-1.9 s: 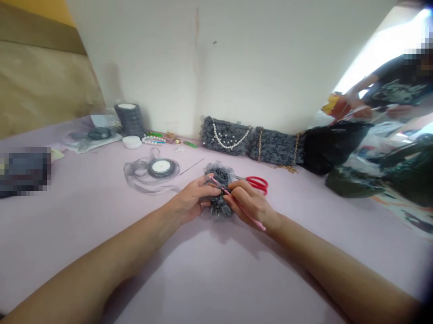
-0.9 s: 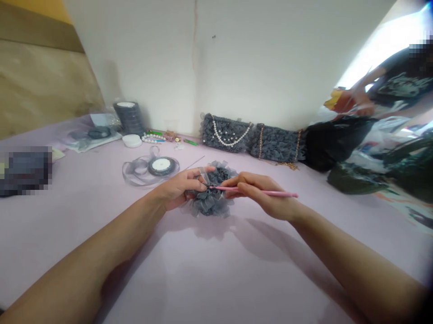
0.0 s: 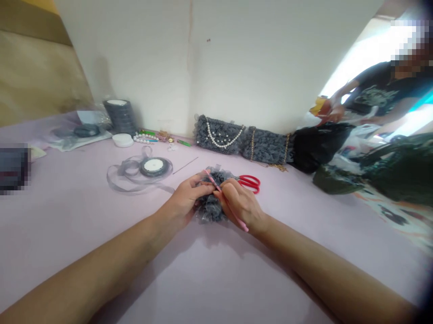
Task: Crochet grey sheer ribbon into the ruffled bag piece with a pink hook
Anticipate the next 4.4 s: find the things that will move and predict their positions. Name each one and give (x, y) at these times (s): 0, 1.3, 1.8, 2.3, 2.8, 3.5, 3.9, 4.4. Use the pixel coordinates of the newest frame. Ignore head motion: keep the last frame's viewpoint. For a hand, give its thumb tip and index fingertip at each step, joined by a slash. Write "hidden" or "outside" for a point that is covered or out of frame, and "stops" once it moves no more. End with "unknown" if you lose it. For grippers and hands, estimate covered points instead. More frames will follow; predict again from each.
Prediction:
pink crochet hook: (227, 200) (240, 194) (239, 191) (237, 194) (241, 189) (240, 195) stops
grey ruffled crochet piece: (214, 195) (207, 210) (218, 200) (215, 191) (214, 192) (213, 199) (211, 195) (212, 195)
left hand: (220, 188)/(217, 175) (205, 194)/(214, 182) (225, 194)/(223, 190) (221, 195)/(214, 191) (209, 178)/(215, 181) (219, 195)/(212, 167) (218, 205)/(213, 169) (213, 199)/(215, 167)
right hand: (216, 193)/(223, 203) (226, 189)/(234, 204) (221, 180)/(234, 195) (220, 183)/(230, 197) (233, 177)/(234, 195) (235, 185)/(229, 198) stops

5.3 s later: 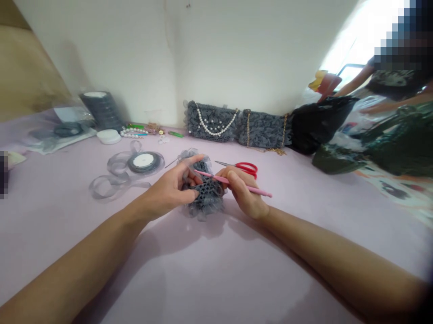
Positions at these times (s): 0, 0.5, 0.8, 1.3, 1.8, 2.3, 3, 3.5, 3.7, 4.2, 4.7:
pink crochet hook: (233, 183) (233, 184) (231, 185) (229, 185) (229, 186) (229, 193) (228, 188) (233, 190) (237, 189) (253, 190) (252, 191)
grey ruffled crochet piece: (204, 187) (201, 186) (199, 187) (200, 188) (200, 189) (201, 194) (201, 193) (201, 196) (199, 192) (201, 188) (204, 189)
left hand: (201, 195)/(205, 158) (195, 187)/(204, 157) (196, 170)/(196, 156) (193, 160)/(199, 164) (192, 158)/(202, 169) (211, 196)/(216, 176) (210, 189)/(216, 184) (214, 201)/(222, 180) (215, 197)/(219, 183) (218, 195)/(214, 173) (215, 194)/(213, 168)
right hand: (228, 172)/(223, 191) (229, 172)/(225, 192) (224, 172)/(221, 192) (223, 173)/(218, 191) (222, 174)/(215, 191) (220, 181)/(212, 195) (219, 177)/(215, 191) (217, 182)/(215, 198) (219, 182)/(222, 199) (229, 183)/(218, 196) (226, 180)/(221, 193)

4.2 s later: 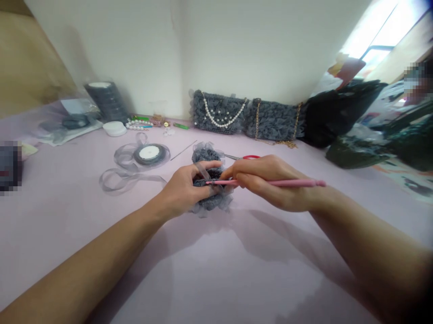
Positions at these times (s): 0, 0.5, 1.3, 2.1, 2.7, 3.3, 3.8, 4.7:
pink crochet hook: (265, 183) (265, 183) (265, 190) (262, 202) (239, 210) (252, 171) (239, 172) (240, 186)
grey ruffled crochet piece: (209, 180) (212, 182) (212, 185) (213, 180) (204, 169) (215, 180) (213, 181) (207, 183)
left hand: (226, 188)/(222, 166) (224, 187)/(220, 160) (217, 200)/(227, 188) (218, 191)/(218, 189) (212, 182)/(212, 166) (216, 196)/(230, 185) unknown
right hand: (239, 176)/(227, 188) (236, 172)/(231, 185) (236, 182)/(227, 195) (238, 191)/(254, 203) (217, 192)/(224, 206) (234, 163)/(262, 193) (225, 158)/(208, 174) (227, 171)/(220, 188)

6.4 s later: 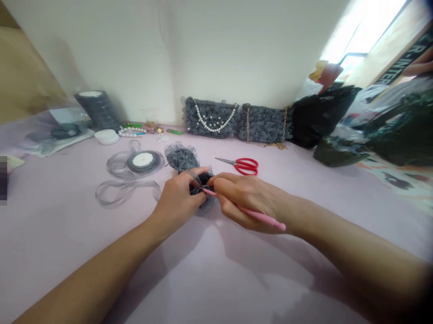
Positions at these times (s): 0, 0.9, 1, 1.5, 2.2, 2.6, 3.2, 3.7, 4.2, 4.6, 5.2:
pink crochet hook: (242, 209) (222, 208) (222, 207) (220, 201) (237, 197) (239, 182) (224, 184) (225, 186) (230, 181) (228, 188) (224, 203)
grey ruffled crochet piece: (197, 178) (191, 170) (189, 172) (198, 192) (196, 192) (196, 194) (198, 186) (200, 201) (206, 197) (205, 202) (197, 213)
grey sheer ribbon strand: (124, 188) (117, 188) (117, 188) (122, 193) (118, 192) (115, 193) (113, 193) (112, 193) (122, 191) (125, 192) (118, 194)
left hand: (205, 194)/(208, 189) (199, 189)/(201, 157) (201, 187)/(202, 152) (214, 189)/(209, 169) (207, 193)/(213, 180) (208, 197)/(213, 188) (215, 191)/(213, 184) (209, 212)/(205, 163) (215, 185)/(205, 157) (214, 192)/(209, 166) (207, 208)/(222, 191)
right hand: (231, 199)/(234, 207) (202, 195)/(207, 200) (202, 194)/(208, 200) (207, 197)/(209, 198) (215, 194)/(202, 189) (217, 178)/(206, 189) (206, 176)/(216, 192) (208, 182)/(221, 199) (212, 172)/(226, 190) (208, 182)/(222, 195) (210, 200)/(213, 204)

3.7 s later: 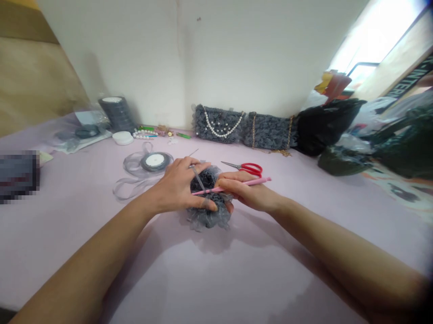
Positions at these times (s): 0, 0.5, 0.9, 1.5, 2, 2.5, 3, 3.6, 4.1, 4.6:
pink crochet hook: (231, 186) (236, 182) (234, 188) (231, 201) (236, 197) (242, 191) (237, 195) (235, 186) (236, 179) (236, 183)
grey ruffled crochet piece: (208, 198) (214, 195) (212, 199) (207, 208) (202, 206) (200, 206) (211, 209) (208, 191) (208, 185) (207, 186)
grey sheer ribbon strand: (135, 186) (143, 185) (144, 187) (141, 187) (139, 185) (137, 185) (141, 186) (143, 187) (136, 186) (145, 187)
left hand: (216, 208)/(213, 165) (222, 185)/(213, 160) (221, 190)/(216, 168) (216, 203)/(229, 190) (207, 196)/(221, 181) (201, 195)/(211, 191) (216, 203)/(218, 198) (221, 192)/(220, 195) (198, 173)/(202, 176) (214, 178)/(211, 161)
right hand: (217, 181)/(227, 197) (221, 173)/(233, 189) (217, 182)/(228, 194) (219, 197)/(220, 201) (222, 194)/(228, 197) (227, 189)/(225, 198) (219, 187)/(221, 198) (215, 179)/(229, 195) (224, 171)/(224, 185) (225, 175)/(222, 186)

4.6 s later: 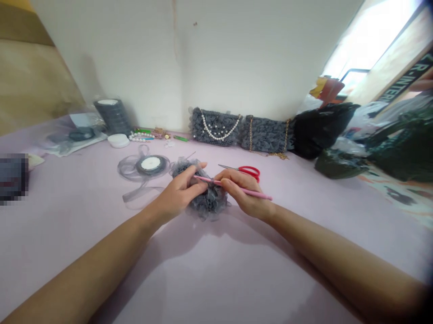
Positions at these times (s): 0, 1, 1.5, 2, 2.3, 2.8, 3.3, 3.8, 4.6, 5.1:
pink crochet hook: (233, 187) (231, 186) (243, 182) (245, 185) (222, 202) (236, 195) (232, 193) (226, 199) (233, 191) (241, 190)
grey ruffled crochet piece: (203, 191) (203, 195) (204, 191) (201, 182) (197, 179) (199, 192) (206, 198) (206, 191) (208, 208) (200, 204)
grey sheer ribbon strand: (138, 192) (137, 193) (137, 193) (138, 192) (138, 191) (133, 194) (133, 197) (135, 195) (140, 195) (143, 183)
right hand: (221, 180)/(218, 190) (220, 178)/(216, 192) (230, 177)/(222, 192) (227, 177)/(216, 188) (209, 194)/(214, 200) (221, 191)/(213, 195) (219, 181)/(220, 197) (214, 188)/(222, 199) (221, 184)/(227, 196) (227, 186)/(230, 195)

